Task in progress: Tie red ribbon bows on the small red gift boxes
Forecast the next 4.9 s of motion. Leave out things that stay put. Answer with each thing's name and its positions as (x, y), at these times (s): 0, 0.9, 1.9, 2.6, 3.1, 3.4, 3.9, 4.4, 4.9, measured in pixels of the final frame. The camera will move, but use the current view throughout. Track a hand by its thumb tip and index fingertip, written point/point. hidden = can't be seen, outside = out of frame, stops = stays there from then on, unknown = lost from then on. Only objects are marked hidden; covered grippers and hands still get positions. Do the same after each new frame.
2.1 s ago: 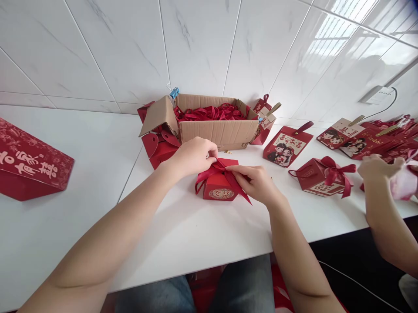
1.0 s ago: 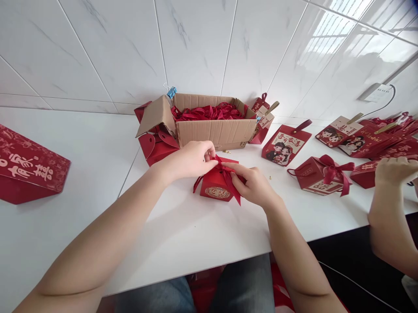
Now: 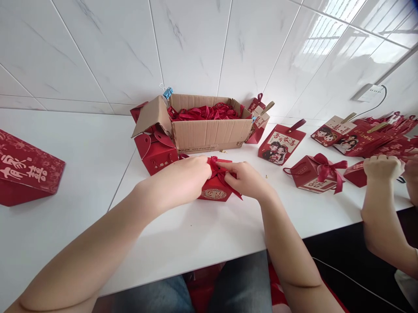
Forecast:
left hand: (208, 183)/(200, 191) (202, 192)/(205, 192) (215, 158)/(209, 164) (211, 156)/(207, 161) (215, 155)/(210, 153) (216, 162)/(206, 167) (209, 162)/(211, 155) (213, 157)/(211, 160) (211, 157)/(209, 161)
right hand: (230, 175)/(213, 170) (230, 174)/(213, 164) (229, 175)/(215, 172) (229, 179)/(214, 172) (230, 175)/(221, 166) (231, 169)/(227, 162) (230, 173)/(225, 166) (231, 175)/(217, 171) (230, 176)/(217, 171)

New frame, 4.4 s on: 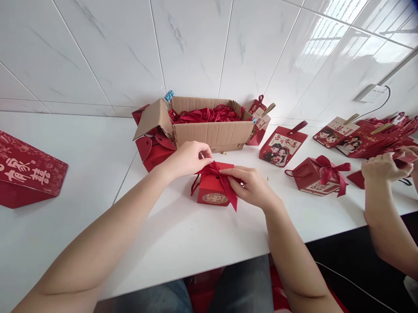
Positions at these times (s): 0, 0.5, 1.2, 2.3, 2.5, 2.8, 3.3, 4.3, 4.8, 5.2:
small red gift box with round gold emblem: (215, 188) (214, 186) (215, 186) (213, 188) (214, 189) (214, 188) (215, 188) (221, 178) (256, 154) (259, 156)
small red gift box with gold lettering: (155, 152) (155, 152) (155, 152) (155, 152) (155, 152) (155, 152) (155, 152) (155, 152) (153, 160) (147, 159)
red satin ribbon bow: (217, 172) (216, 171) (216, 171) (226, 174) (226, 174) (226, 173) (226, 176) (226, 162) (262, 145) (268, 152)
left hand: (214, 160)/(212, 162) (212, 160)/(210, 163) (211, 158)/(210, 162) (225, 173)/(217, 172) (221, 169)/(223, 175) (221, 171)/(221, 176) (219, 170)/(219, 174) (157, 136)/(144, 127) (161, 156)/(147, 137) (155, 158)/(149, 139)
right hand: (232, 178)/(218, 174) (231, 179)/(218, 174) (231, 181)/(216, 174) (235, 174)/(228, 171) (236, 175)/(228, 172) (238, 176)/(235, 175) (242, 178)/(240, 181) (229, 186)/(228, 158) (253, 154)/(278, 138) (240, 143)/(246, 130)

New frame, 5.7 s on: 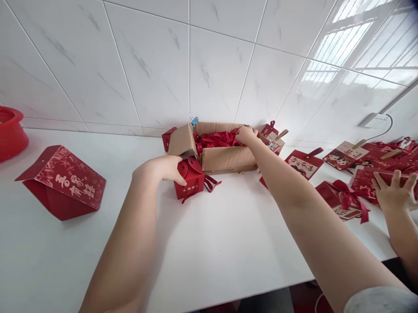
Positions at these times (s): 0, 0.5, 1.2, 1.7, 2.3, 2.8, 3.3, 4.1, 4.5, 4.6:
small red gift box with gold lettering: (192, 185) (195, 195) (223, 210) (231, 206) (241, 209) (242, 206) (242, 210) (244, 209) (248, 207) (249, 207)
long red satin ribbon: hidden hidden (240, 130) (256, 152) (298, 212) (281, 223) (282, 229) (286, 230) (269, 199) (270, 199)

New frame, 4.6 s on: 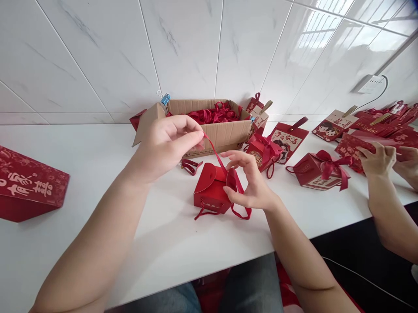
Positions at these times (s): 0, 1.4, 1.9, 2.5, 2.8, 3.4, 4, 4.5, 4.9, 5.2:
long red satin ribbon: (231, 178) (241, 193) (237, 195) (218, 176) (215, 173) (211, 172) (200, 167) (200, 174) (191, 157) (189, 157)
left hand: (204, 134)/(204, 143) (226, 174)/(217, 173) (210, 176)/(202, 172) (208, 176)/(205, 164) (213, 176)/(208, 165) (213, 172)/(204, 177) (179, 118)/(182, 131) (202, 177)/(195, 183) (178, 147)/(172, 162) unknown
right hand: (227, 189)/(227, 162) (231, 171)/(235, 172) (221, 172)/(224, 174) (216, 174)/(219, 180) (215, 174)/(217, 179) (215, 177)/(216, 181) (209, 187)/(211, 165) (211, 191)/(209, 176) (212, 192)/(216, 183) (207, 203)/(216, 186)

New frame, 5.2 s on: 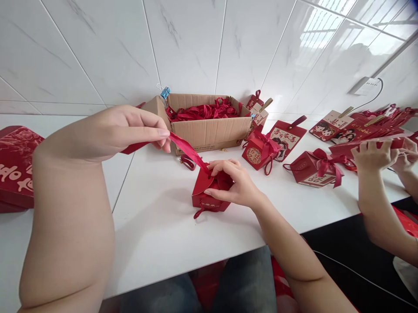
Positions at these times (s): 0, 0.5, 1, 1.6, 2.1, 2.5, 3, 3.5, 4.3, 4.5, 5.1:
small red gift box with gold lettering: (212, 190) (211, 188) (211, 188) (207, 190) (203, 190) (207, 184) (206, 185) stops
long red satin ribbon: (191, 150) (189, 149) (195, 150) (190, 143) (197, 123) (224, 142) (225, 156) (213, 143) (204, 171) (203, 170) (207, 173)
right hand: (206, 196)/(216, 180) (251, 171)/(250, 189) (236, 168)/(233, 176) (220, 144)/(222, 149) (195, 134)/(199, 150) (214, 139)/(214, 145) (223, 148)/(215, 155) (219, 144)/(228, 146) (244, 167)/(250, 166) unknown

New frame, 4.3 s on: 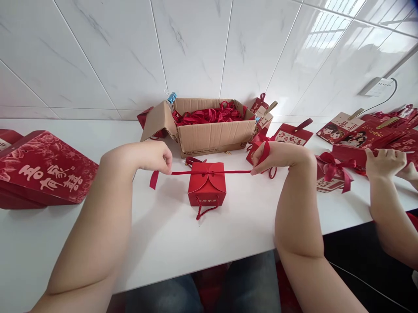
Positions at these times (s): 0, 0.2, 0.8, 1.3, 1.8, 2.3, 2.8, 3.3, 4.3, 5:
small red gift box with gold lettering: (207, 184) (207, 185) (208, 187) (209, 187) (209, 187) (209, 187) (209, 187) (211, 188) (212, 190) (213, 191)
long red satin ribbon: (209, 173) (208, 172) (211, 175) (212, 176) (211, 176) (212, 177) (214, 179) (216, 175) (223, 175) (220, 179)
left hand: (170, 173)/(166, 173) (180, 170)/(178, 164) (206, 180)/(200, 176) (202, 179)/(197, 180) (198, 178)/(192, 178) stops

